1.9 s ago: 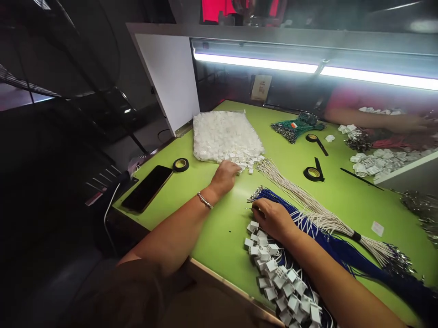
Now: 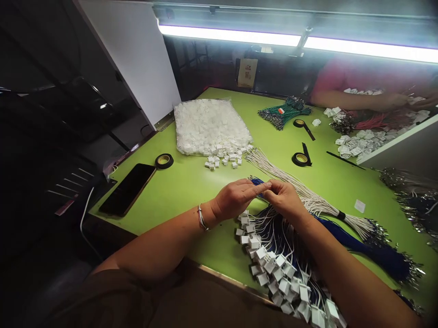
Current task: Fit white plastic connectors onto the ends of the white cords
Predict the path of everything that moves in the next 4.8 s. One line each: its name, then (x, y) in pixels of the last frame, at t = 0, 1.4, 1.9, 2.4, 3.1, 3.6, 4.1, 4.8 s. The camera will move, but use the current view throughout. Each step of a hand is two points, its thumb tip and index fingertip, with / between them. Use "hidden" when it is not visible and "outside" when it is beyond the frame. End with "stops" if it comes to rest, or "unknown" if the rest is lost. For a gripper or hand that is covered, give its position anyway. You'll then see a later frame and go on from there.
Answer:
white plastic connector: hidden hidden (250, 189) (250, 188) (249, 185) (255, 187) (256, 191) (258, 196)
white cord: hidden hidden hidden (261, 165) (258, 178) (259, 188) (260, 188) (261, 195)
left hand: (255, 194)/(271, 183) (256, 197)/(276, 190) (253, 185)/(251, 185) (254, 186)/(251, 184) (254, 186)/(252, 184) (254, 187)/(255, 184) (260, 192)/(256, 189) (262, 195)/(259, 194)
right hand: (264, 191)/(269, 197) (260, 193)/(264, 200) (255, 189)/(253, 192) (261, 167)/(260, 170) (258, 179)/(258, 181) (263, 189)/(264, 193) (262, 193)/(261, 197) (264, 198)/(261, 201)

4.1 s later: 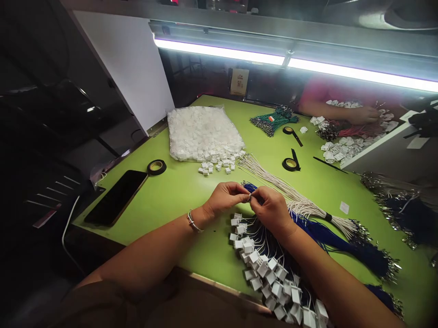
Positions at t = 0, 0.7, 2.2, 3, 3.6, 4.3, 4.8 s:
white plastic connector: hidden hidden hidden (246, 190) (248, 194) stops
left hand: (253, 197)/(249, 194) (255, 200)/(252, 199) (221, 174)/(230, 170) (248, 189)/(250, 180) (251, 191)/(247, 192) stops
right hand: (255, 198)/(254, 202) (257, 202)/(254, 206) (254, 183)/(254, 186) (255, 206)/(250, 208) (256, 198)/(257, 203) (254, 203)/(256, 205) (255, 199)/(254, 204)

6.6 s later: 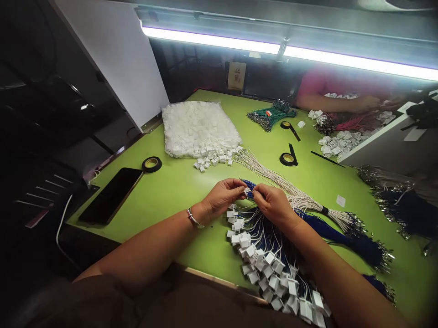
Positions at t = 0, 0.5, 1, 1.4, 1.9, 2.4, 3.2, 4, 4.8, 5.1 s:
white plastic connector: (246, 191) (247, 192) (248, 194) (249, 197) (256, 204) (260, 214) (269, 234) stops
white cord: (252, 192) (252, 193) (252, 195) (252, 197) (257, 204) hidden hidden hidden hidden hidden
left hand: (248, 188)/(247, 187) (249, 190)/(248, 190) (253, 194)/(250, 193) (252, 195)/(248, 194) (259, 206)/(257, 206) (271, 257)/(268, 249) (205, 165)/(208, 166) (242, 186)/(243, 182) (245, 190)/(242, 188) (243, 187)/(240, 185)
right hand: (256, 192)/(254, 199) (257, 193)/(256, 201) (255, 196)/(255, 203) (258, 197)/(255, 201) (260, 199)/(258, 203) (237, 195)/(237, 195) (244, 188)/(242, 189) (248, 190)/(247, 194) (248, 193)/(244, 196) (261, 177)/(258, 175)

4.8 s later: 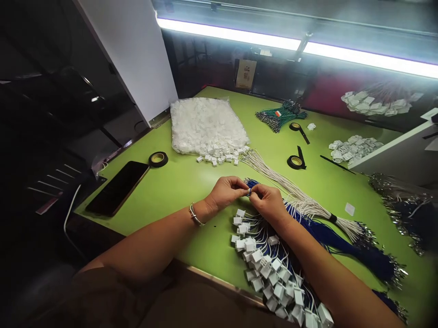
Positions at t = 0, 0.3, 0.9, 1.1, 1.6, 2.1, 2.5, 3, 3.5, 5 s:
white cord: hidden (267, 174) (255, 173) (241, 175) (256, 188) (255, 192) (256, 194) (255, 198) (256, 199) hidden
left hand: (251, 192)/(248, 190) (250, 189)/(246, 187) (251, 191)/(246, 189) (250, 194)/(247, 189) (251, 191)/(248, 187) (253, 192)/(250, 189) (253, 193)/(252, 190) (250, 197)/(252, 195) (252, 198)/(254, 197) (224, 171)/(227, 169)
right hand: (253, 196)/(249, 198) (267, 180)/(264, 178) (257, 177)/(255, 179) (243, 178)/(240, 178) (261, 190)/(258, 196) (259, 195)/(258, 202) (260, 196)/(257, 199) (259, 199)/(255, 203) (260, 199)/(256, 203) (250, 192)/(249, 194)

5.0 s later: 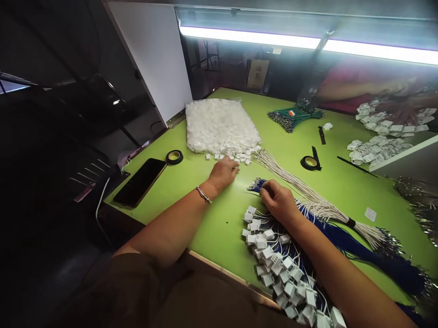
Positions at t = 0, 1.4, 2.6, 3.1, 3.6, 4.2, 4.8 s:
white cord: hidden hidden (278, 160) (274, 153) (266, 156) (268, 187) (267, 190)
left hand: (236, 169)/(238, 167) (263, 190)/(263, 188) (267, 196)/(266, 193) (267, 195)/(265, 194) (267, 193)/(264, 191) (263, 190)/(261, 185) (267, 192)/(266, 189)
right hand: (262, 190)/(261, 192) (266, 194)/(261, 196) (278, 161)/(276, 161) (275, 155)/(275, 157) (268, 157)/(265, 160) (271, 189)/(267, 192) (271, 192)/(266, 196)

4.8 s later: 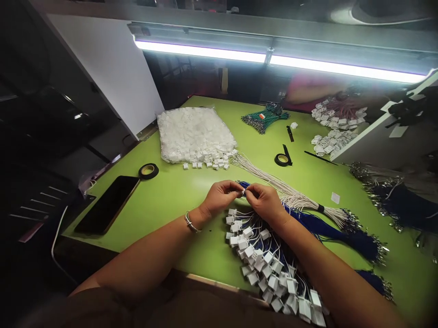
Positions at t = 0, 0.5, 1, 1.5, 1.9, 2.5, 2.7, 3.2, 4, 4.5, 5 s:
white plastic connector: hidden hidden hidden hidden (217, 174) (238, 187) (238, 189) (239, 190) (242, 194) (240, 195) (238, 190)
white cord: hidden hidden hidden hidden hidden hidden hidden hidden (271, 175) (241, 167) (245, 178)
right hand: (249, 194)/(246, 197) (250, 196)/(247, 200) (239, 198)/(235, 197) (234, 204)/(235, 206) (242, 193)/(240, 195) (246, 193)/(244, 196) (247, 193)/(244, 197) (246, 194)/(243, 198) (270, 175)/(269, 178) (242, 167)/(241, 171) (246, 179)/(245, 182)

